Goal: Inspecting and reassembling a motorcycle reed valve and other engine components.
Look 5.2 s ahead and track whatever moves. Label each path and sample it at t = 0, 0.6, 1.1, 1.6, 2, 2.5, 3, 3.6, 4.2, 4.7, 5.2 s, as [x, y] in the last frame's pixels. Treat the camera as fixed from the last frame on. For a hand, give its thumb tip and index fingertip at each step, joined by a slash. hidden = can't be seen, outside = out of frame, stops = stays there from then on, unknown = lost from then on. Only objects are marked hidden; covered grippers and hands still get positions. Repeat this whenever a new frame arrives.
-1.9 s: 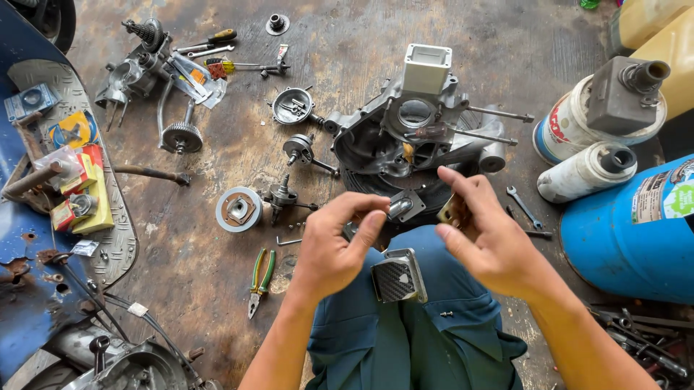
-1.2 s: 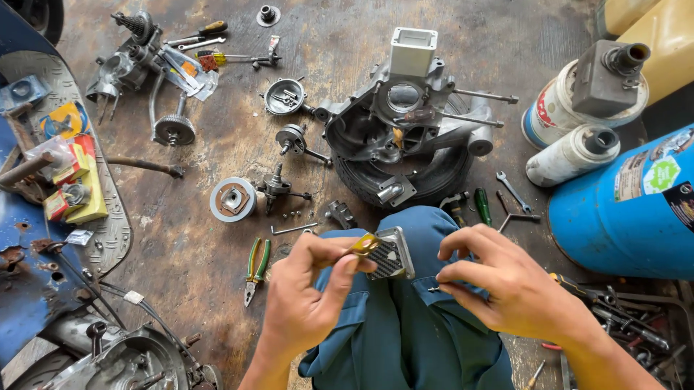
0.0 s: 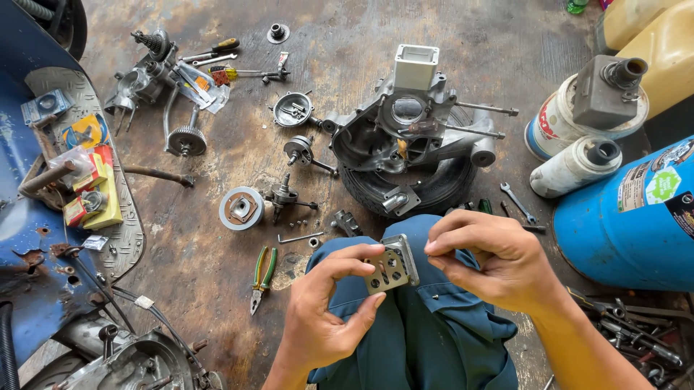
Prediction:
brass reed stopper plate with holes: [384, 271] [384, 265] [390, 263] [391, 263] [393, 262] [390, 255] [361, 196] [374, 182] [376, 186] [371, 231] [357, 259]
stubby screwdriver with translucent handle: [421, 129] [421, 129] [421, 129] [421, 129] [421, 129] [421, 129] [421, 129] [429, 136] [434, 142] [444, 180] [446, 220]
left hand: [378, 300]/[369, 272] [411, 288]/[389, 239] [397, 286]/[389, 231] [396, 282]/[395, 231] [395, 279]/[398, 230] [394, 273]/[391, 222] [356, 211]/[356, 171] [374, 196]/[369, 158] [376, 207]/[371, 167] [371, 260]/[361, 211] [361, 287]/[342, 245]
right hand: [439, 271]/[432, 255] [405, 271]/[406, 254] [420, 260]/[418, 249] [419, 262]/[414, 256] [421, 263]/[415, 256] [425, 262]/[407, 248] [465, 159]/[452, 157] [432, 147]/[431, 131] [439, 157]/[442, 137] [466, 198]/[476, 155] [455, 250]/[422, 238]

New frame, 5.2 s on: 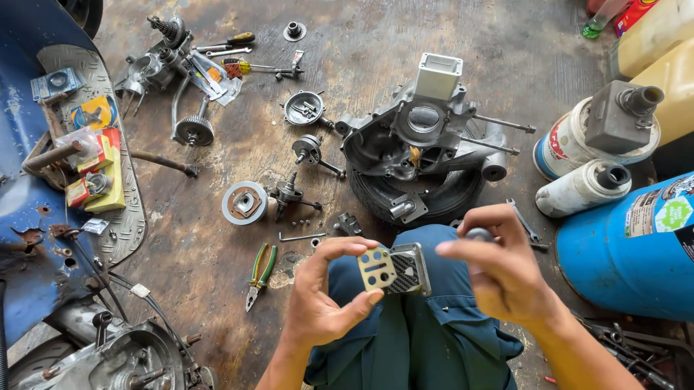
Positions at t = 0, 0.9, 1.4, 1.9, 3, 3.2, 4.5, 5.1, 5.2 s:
brass reed stopper plate with holes: [376, 268] [376, 268] [381, 268] [389, 270] [402, 280] stops
stubby screwdriver with translucent handle: [477, 237] [450, 266] [452, 266] [455, 266] [459, 235] [442, 240] [441, 240] [451, 250] [451, 250]
left hand: [378, 296]/[363, 252] [379, 295]/[362, 250] [384, 296]/[369, 250] [389, 298]/[378, 252] [399, 308]/[390, 268] [398, 307]/[389, 266] [399, 303]/[391, 263] stops
right hand: [473, 265]/[443, 251] [440, 294]/[418, 277] [440, 295]/[417, 277] [441, 296]/[418, 278] [445, 268]/[465, 218] [435, 272]/[447, 224] [426, 265]/[426, 235] [434, 271]/[432, 244] [433, 270]/[431, 243]

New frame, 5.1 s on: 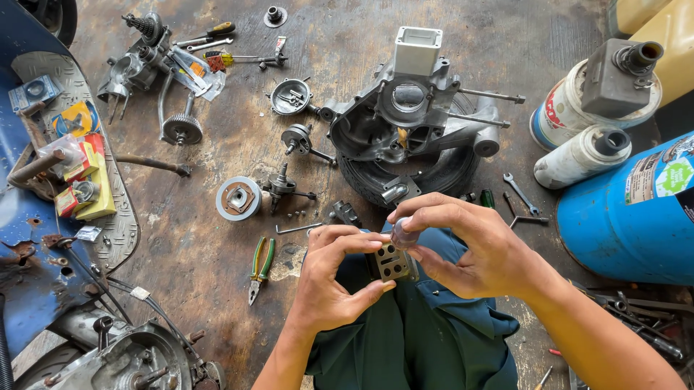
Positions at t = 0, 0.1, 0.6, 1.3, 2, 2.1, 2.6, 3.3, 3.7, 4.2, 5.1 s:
stubby screwdriver with translucent handle: [404, 233] [404, 233] [402, 234] [401, 237] [401, 241] [401, 241] [404, 239] [405, 244] [421, 239] [429, 227] [441, 209]
right hand: [416, 254]/[410, 227] [415, 253]/[409, 226] [411, 256]/[404, 229] [410, 256]/[405, 236] [412, 262]/[405, 246] [419, 260]/[406, 244] [419, 260]/[409, 240] [414, 264]/[409, 247] [422, 259]/[434, 234] [456, 291]/[434, 280] [445, 204]/[432, 181]

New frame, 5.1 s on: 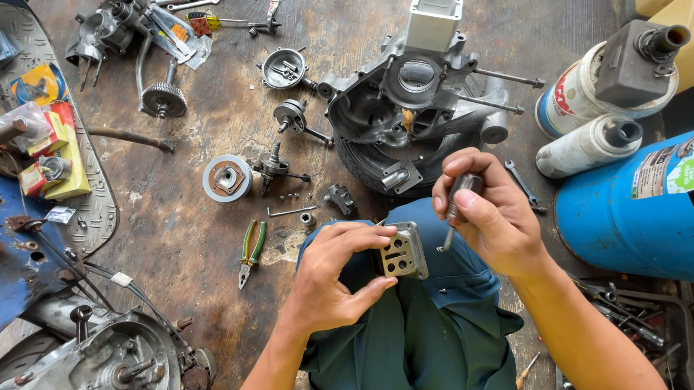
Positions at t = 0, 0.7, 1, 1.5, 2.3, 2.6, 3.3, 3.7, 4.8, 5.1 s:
stubby screwdriver with translucent handle: [460, 203] [433, 191] [431, 189] [429, 186] [446, 185] [449, 187] [450, 248] [455, 254] [455, 243] [453, 241]
tiny silver screw: [440, 249] [414, 238] [412, 239] [406, 239] [407, 233] [405, 230] [399, 235] hidden hidden hidden
left hand: [390, 281]/[385, 244] [386, 283]/[386, 243] [389, 283]/[387, 242] [404, 256]/[394, 224] [400, 241]/[401, 231] [398, 239]/[397, 227] [392, 244]/[390, 231] [399, 245]/[382, 214] [401, 233]/[372, 220] [402, 230]/[374, 214]
right hand: [464, 197]/[451, 171] [436, 184]/[425, 157] [432, 185]/[421, 156] [432, 177]/[422, 148] [447, 182]/[448, 148] [439, 192]/[447, 160] [429, 258]/[404, 228] [435, 262]/[412, 238] [436, 250]/[420, 221] [432, 238]/[422, 220]

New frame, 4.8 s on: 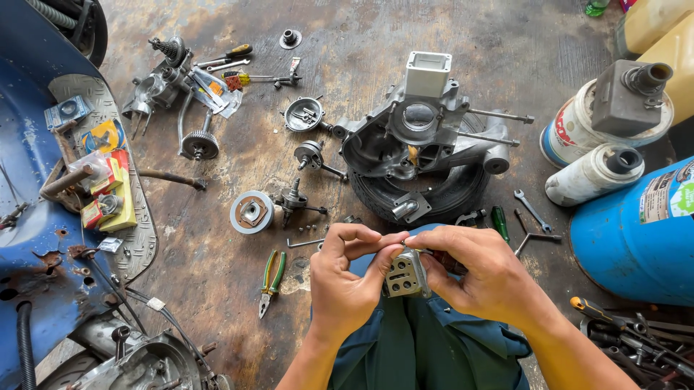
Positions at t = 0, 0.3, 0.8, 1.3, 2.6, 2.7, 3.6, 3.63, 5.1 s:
brass reed stopper plate with holes: [402, 274] [402, 275] [404, 275] [406, 277] [397, 281] [397, 281] [398, 285] stops
left hand: [398, 253]/[371, 242] [398, 250]/[373, 236] [400, 247]/[369, 233] [404, 252]/[370, 227] [399, 302]/[388, 265] [398, 303]/[389, 268] stops
right hand: [431, 268]/[413, 242] [427, 258]/[415, 240] [428, 251]/[417, 234] [426, 257]/[422, 236] [441, 295]/[417, 277] [438, 294]/[417, 277] [441, 285]/[418, 273] [440, 284]/[416, 272] [443, 291]/[422, 272]

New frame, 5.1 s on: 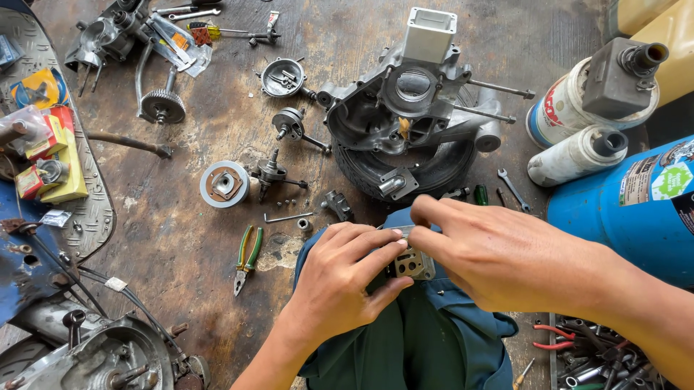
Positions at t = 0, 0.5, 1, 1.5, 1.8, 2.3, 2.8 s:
left hand: [409, 279]/[403, 244] [409, 276]/[403, 241] [409, 273]/[402, 240] [409, 273]/[403, 238] [410, 275]/[403, 226] stops
right hand: [451, 264]/[432, 245] [455, 261]/[436, 244] [451, 258]/[439, 242] [454, 256]/[439, 240] [455, 258]/[442, 240] [456, 264]/[429, 238] [422, 261]/[416, 229]

